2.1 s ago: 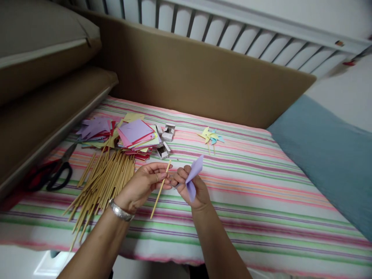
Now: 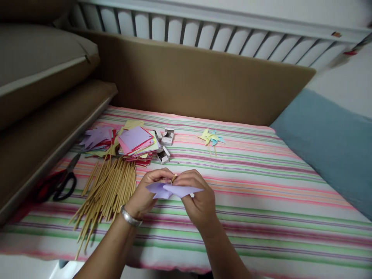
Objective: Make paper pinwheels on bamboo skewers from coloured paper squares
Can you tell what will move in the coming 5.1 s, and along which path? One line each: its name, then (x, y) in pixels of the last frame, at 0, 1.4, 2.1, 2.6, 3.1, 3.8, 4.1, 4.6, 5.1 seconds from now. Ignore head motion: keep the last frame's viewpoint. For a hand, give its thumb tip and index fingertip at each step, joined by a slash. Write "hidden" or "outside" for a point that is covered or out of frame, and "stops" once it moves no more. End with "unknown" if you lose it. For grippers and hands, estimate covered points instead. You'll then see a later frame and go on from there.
purple paper pinwheel head: (171, 190) (174, 189) (175, 188) (175, 188) (176, 186) (172, 183) (172, 183) (171, 179) (171, 179)
right hand: (177, 187)/(171, 184) (179, 186)/(176, 186) (181, 185)/(176, 185) (181, 185)/(176, 185) (181, 184)/(177, 184) (181, 181)/(177, 180) (181, 181)/(177, 178) (177, 179)/(177, 174) (177, 177)/(177, 174)

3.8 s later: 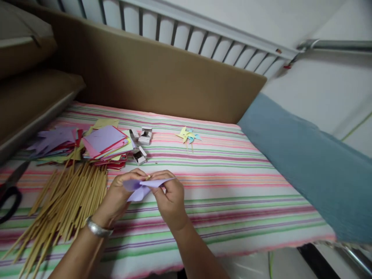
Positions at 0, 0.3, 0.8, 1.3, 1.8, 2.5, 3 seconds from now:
purple paper pinwheel head: (144, 186) (144, 186) (142, 182) (142, 182) (118, 160) (131, 149) (161, 139)
bamboo skewer: hidden hidden hidden hidden (124, 188) (137, 178) (163, 163)
left hand: (147, 183)/(146, 181) (148, 184)/(146, 182) (148, 185)/(147, 178) (148, 183)/(147, 178) (124, 167)/(122, 163) (128, 166)/(127, 162) (131, 167)/(132, 161)
right hand: (154, 182)/(149, 182) (154, 182)/(150, 180) (150, 180)/(151, 175) (151, 179)/(151, 176) (136, 189)/(135, 188) (140, 185)/(141, 188) (162, 167)/(162, 171)

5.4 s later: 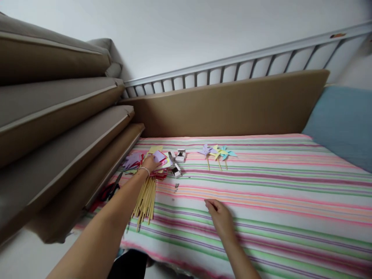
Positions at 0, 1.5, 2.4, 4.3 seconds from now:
purple paper square with diagonal cuts: (159, 157) (169, 230) (170, 222) (185, 240)
right hand: (207, 202)/(205, 202) (173, 218)/(175, 219) (180, 242)/(171, 238) (186, 241)/(184, 210)

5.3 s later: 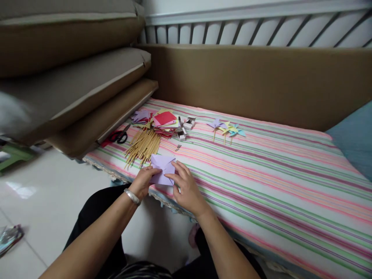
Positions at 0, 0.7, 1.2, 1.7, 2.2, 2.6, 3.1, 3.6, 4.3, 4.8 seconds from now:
purple paper square with diagonal cuts: (163, 170) (171, 175) (171, 174) (169, 177) (168, 179) (169, 176) (172, 176) (169, 172) (163, 169) (168, 174)
left hand: (163, 170)/(160, 171) (172, 175)/(169, 175) (173, 174)/(170, 178) (170, 175)/(168, 176) (172, 177)/(171, 178) (168, 175)/(168, 172) (172, 176)/(171, 176) (168, 171)/(164, 173) (163, 171)/(161, 171) (170, 178)/(169, 179)
right hand: (177, 184)/(166, 175) (175, 177)/(174, 174) (176, 175)/(174, 176) (173, 177)/(172, 179) (174, 177)/(171, 179) (182, 166)/(181, 165) (173, 174)/(175, 166) (179, 170)/(181, 164) (169, 180)/(166, 180) (171, 179)/(170, 180)

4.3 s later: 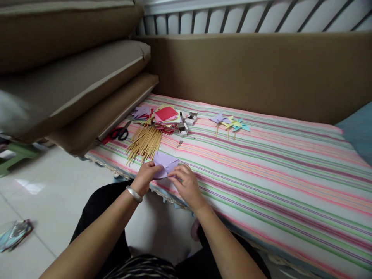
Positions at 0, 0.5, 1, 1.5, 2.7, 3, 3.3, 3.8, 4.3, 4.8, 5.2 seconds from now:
purple paper square with diagonal cuts: (164, 165) (169, 170) (169, 172) (177, 183) (167, 167) (165, 167) (170, 170) (173, 172) (175, 176) (178, 185) (180, 175)
left hand: (165, 167)/(162, 168) (171, 174)/(170, 175) (171, 176)/(171, 176) (175, 183)/(177, 184) (167, 164)/(162, 166) (165, 165)/(159, 167) (172, 170)/(170, 170) (176, 172)/(171, 174) (175, 178)/(175, 177) (178, 184)/(183, 176) (180, 173)/(179, 171)
right hand: (170, 176)/(167, 177) (172, 175)/(171, 176) (172, 175)/(172, 175) (177, 182)/(175, 175) (179, 173)/(174, 168) (173, 177)/(167, 178) (174, 174)/(172, 175) (176, 175)/(175, 176) (180, 175)/(180, 163) (181, 184)/(175, 168) (182, 174)/(184, 161)

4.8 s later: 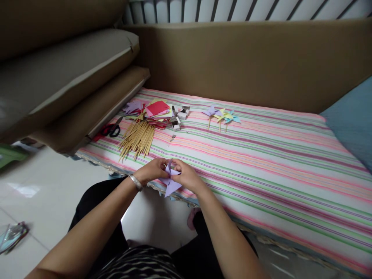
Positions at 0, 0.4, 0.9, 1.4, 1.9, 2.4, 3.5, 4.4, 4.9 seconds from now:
purple paper square with diagonal cuts: (170, 177) (171, 168) (163, 163) (154, 160) (162, 164) (163, 166) (179, 147) (148, 116) (157, 121)
small metal pin: (187, 132) (187, 132) (187, 132) (187, 132) (187, 132) (187, 132) (187, 132) (186, 129) (170, 131)
left hand: (170, 177)/(175, 169) (171, 166)/(171, 165) (163, 162)/(162, 163) (155, 158)/(155, 159) (163, 166)/(163, 165) (166, 169)/(167, 168) (181, 146)/(181, 145) (149, 115)/(150, 114) (158, 120)/(159, 119)
right hand: (173, 177)/(167, 161) (174, 167)/(176, 155) (173, 163)/(174, 154) (165, 170)/(160, 166) (165, 168)/(165, 169) (168, 168)/(167, 170) (181, 145)/(191, 137) (187, 132)/(183, 132) (170, 129)/(170, 129)

